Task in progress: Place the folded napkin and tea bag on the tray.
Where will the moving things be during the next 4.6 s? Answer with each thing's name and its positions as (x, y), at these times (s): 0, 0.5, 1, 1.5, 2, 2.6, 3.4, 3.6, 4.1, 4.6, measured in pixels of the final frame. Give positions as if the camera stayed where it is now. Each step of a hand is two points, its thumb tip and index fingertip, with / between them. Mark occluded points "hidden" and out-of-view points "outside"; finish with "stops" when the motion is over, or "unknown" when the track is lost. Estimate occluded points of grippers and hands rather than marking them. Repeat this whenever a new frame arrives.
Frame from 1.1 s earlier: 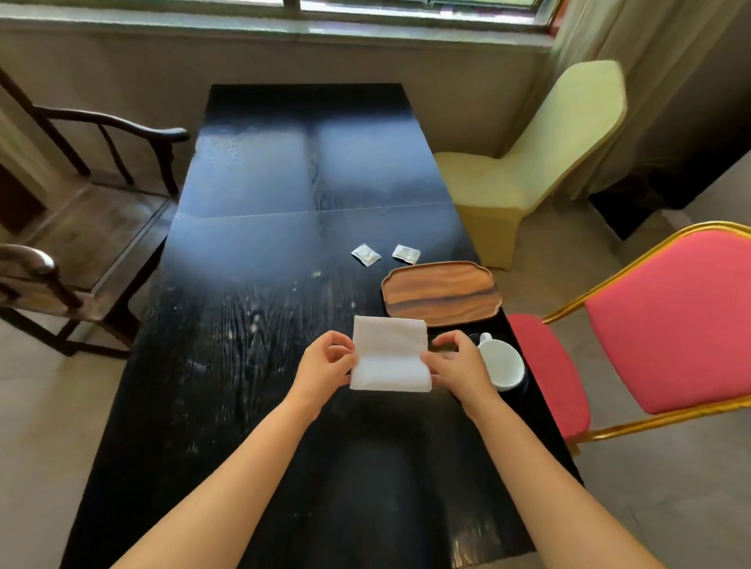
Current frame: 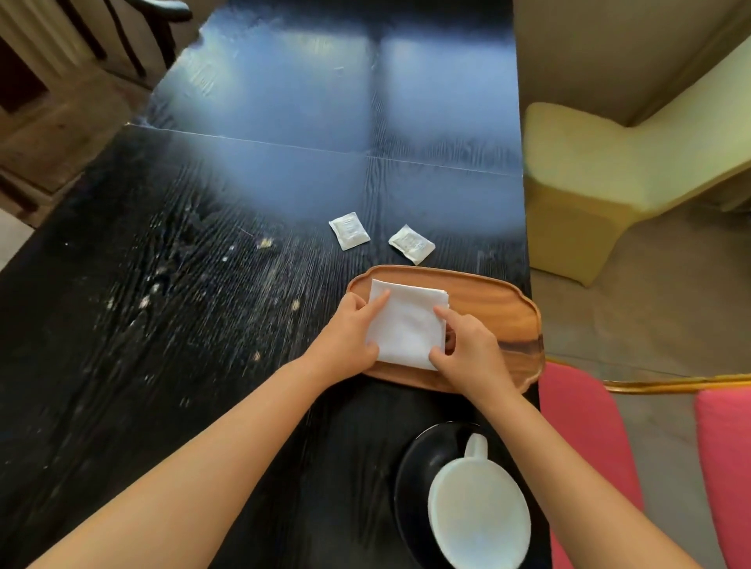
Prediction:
small tea bag packet: (349, 230) (349, 230) (349, 230) (353, 232) (342, 244) (390, 279) (484, 331) (494, 330) (487, 324) (483, 326)
small tea bag packet: (412, 244) (412, 244) (412, 244) (410, 243) (369, 243) (398, 279) (484, 339) (494, 339) (487, 328) (484, 330)
left hand: (373, 339)/(383, 285) (385, 338)/(390, 290) (364, 280)/(371, 261) (346, 230)/(336, 217) (339, 249)/(339, 235) (375, 285)/(377, 269) (469, 336)/(470, 320) (482, 335)/(480, 322) (498, 370)/(503, 334) (509, 379)/(498, 338)
right hand: (430, 346)/(437, 301) (431, 343)/(438, 298) (439, 278)/(439, 275) (415, 244)/(427, 234) (378, 243)/(379, 234) (405, 286)/(406, 280) (501, 319)/(497, 320) (508, 318)/(506, 316) (495, 315)/(493, 315) (493, 315)/(484, 315)

